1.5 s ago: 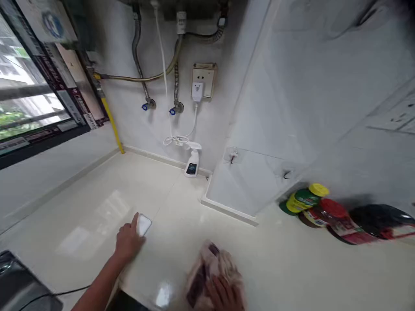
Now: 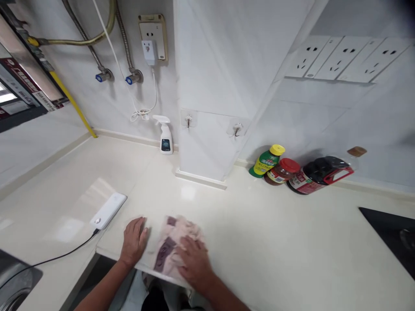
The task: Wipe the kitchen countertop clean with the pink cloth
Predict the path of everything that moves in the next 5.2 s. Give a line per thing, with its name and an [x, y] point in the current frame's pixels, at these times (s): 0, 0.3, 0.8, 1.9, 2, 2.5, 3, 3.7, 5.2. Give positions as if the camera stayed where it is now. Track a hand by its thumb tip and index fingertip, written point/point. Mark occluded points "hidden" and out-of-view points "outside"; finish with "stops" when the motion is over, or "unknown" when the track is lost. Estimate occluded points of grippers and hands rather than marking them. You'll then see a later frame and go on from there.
pink cloth with purple patches: [178, 248] [277, 243] [196, 227] [238, 289] [255, 297] [151, 257] [259, 294] [141, 255] [170, 191]
left hand: [145, 231]/[146, 220] [145, 229]/[146, 220] [139, 228]/[143, 221] [145, 237]/[148, 229] [146, 238]/[148, 229] [146, 236]/[147, 227] [146, 234]/[147, 226] [141, 234]/[144, 226] [140, 238]/[142, 227]
right hand: [177, 270]/[175, 252] [267, 242]/[275, 236] [187, 236]/[190, 227] [250, 310]/[239, 285] outside/[260, 290] [144, 262]/[146, 249] outside/[262, 280] [134, 275]/[135, 251] [162, 197]/[169, 189]

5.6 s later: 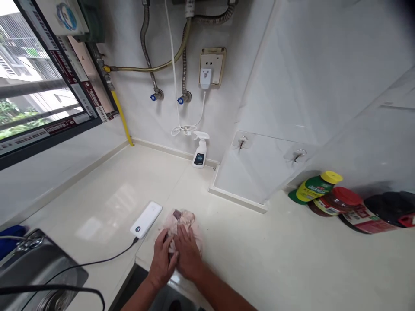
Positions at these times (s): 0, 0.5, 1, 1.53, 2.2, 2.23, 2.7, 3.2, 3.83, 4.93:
pink cloth with purple patches: [181, 232] [182, 247] [205, 235] [152, 274] [206, 301] [215, 307] outside [165, 276] hidden [245, 265]
left hand: [174, 252]/[174, 236] [193, 275]/[194, 241] [221, 250]/[215, 231] [156, 277]/[148, 269] [198, 279]/[209, 284] [205, 283]/[218, 289] [235, 300]/[241, 305] [163, 262]/[162, 259] unknown
right hand: [173, 252]/[171, 233] [277, 290]/[283, 277] [280, 292]/[286, 282] [279, 290]/[286, 281] [279, 289]/[286, 279] [279, 289]/[286, 279] [281, 294]/[286, 281] [280, 293]/[285, 281] stops

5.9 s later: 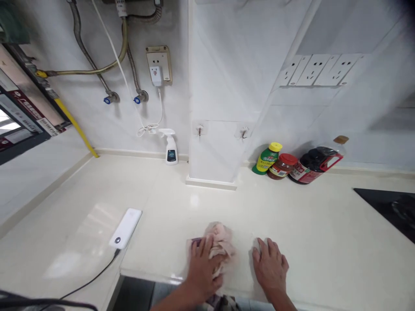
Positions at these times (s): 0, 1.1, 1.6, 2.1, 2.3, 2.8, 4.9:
pink cloth with purple patches: [213, 251] [155, 251] [168, 243] [269, 271] [331, 267] [232, 238] [248, 176]
left hand: [219, 274]/[221, 252] [164, 258]/[160, 241] [150, 250]/[150, 243] [190, 231]/[189, 227] [204, 223]/[201, 218] [207, 221]/[202, 212] [202, 226]/[198, 217]
right hand: [258, 251]/[259, 241] [237, 247]/[239, 238] [158, 277]/[163, 250] [286, 294]/[279, 273] [345, 278]/[337, 264] [226, 268]/[221, 245] [241, 174]/[239, 171]

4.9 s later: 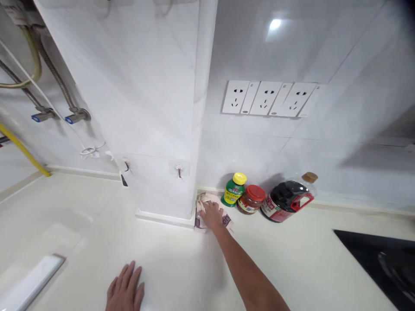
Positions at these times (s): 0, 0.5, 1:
pink cloth with purple patches: [211, 213] [253, 234] [307, 261]

